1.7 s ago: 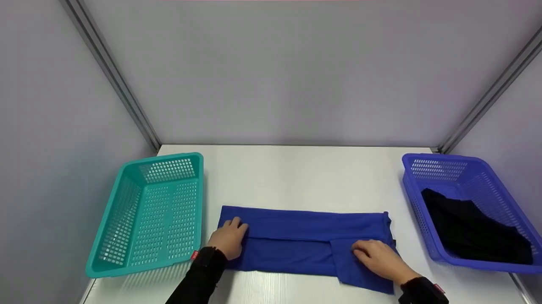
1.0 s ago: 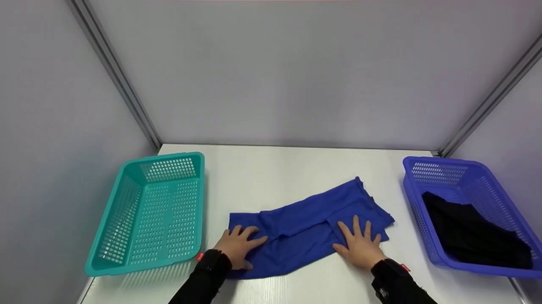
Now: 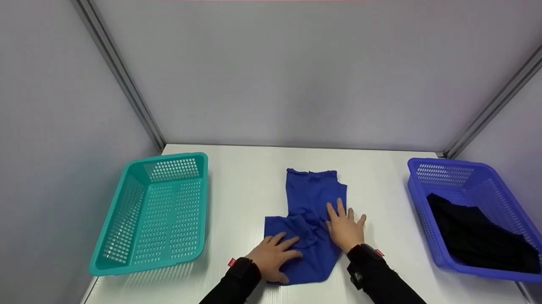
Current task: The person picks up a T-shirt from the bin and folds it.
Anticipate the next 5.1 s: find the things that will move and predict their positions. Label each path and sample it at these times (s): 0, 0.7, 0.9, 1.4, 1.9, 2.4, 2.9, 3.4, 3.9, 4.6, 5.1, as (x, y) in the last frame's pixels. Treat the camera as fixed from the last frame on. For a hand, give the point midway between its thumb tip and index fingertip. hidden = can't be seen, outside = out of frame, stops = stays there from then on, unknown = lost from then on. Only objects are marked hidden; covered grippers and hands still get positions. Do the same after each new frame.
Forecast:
blue T-shirt: (307, 224) (308, 200) (313, 202) (314, 201) (314, 202) (314, 205) (313, 205) (313, 205) (313, 203) (316, 203) (318, 216)
left hand: (296, 268) (298, 235) (300, 237) (284, 241) (296, 248) (297, 254) (290, 245) (290, 243) (287, 238) (291, 233) (295, 224)
right hand: (326, 214) (301, 243) (316, 238) (311, 250) (326, 249) (329, 268) (330, 268) (329, 266) (341, 250) (351, 234) (346, 228)

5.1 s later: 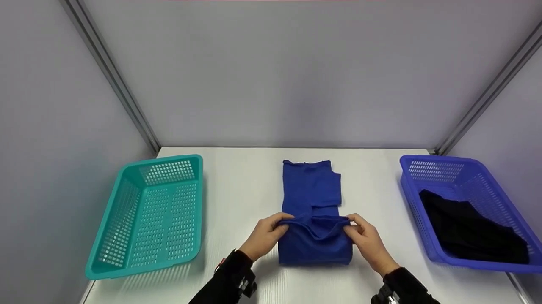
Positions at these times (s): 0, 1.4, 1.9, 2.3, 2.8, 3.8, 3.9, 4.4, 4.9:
blue T-shirt: (313, 214) (313, 210) (313, 211) (312, 211) (312, 202) (313, 243) stops
left hand: (291, 223) (280, 199) (288, 251) (280, 251) (279, 238) (280, 217) (280, 214) (278, 217) (277, 223)
right hand: (341, 225) (353, 203) (335, 252) (340, 255) (347, 234) (343, 219) (341, 216) (335, 218) (334, 224)

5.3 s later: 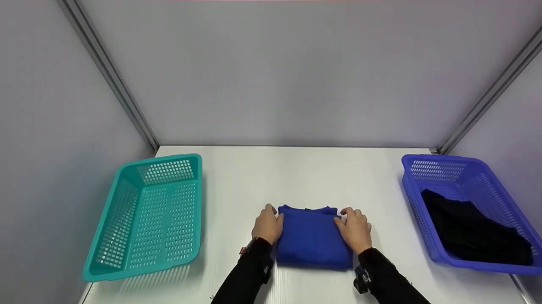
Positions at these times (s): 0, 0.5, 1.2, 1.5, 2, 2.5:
left hand: (278, 216) (282, 248) (279, 239) (275, 247) (275, 249) (274, 255)
right hand: (338, 218) (343, 252) (340, 239) (344, 249) (343, 254) (345, 263)

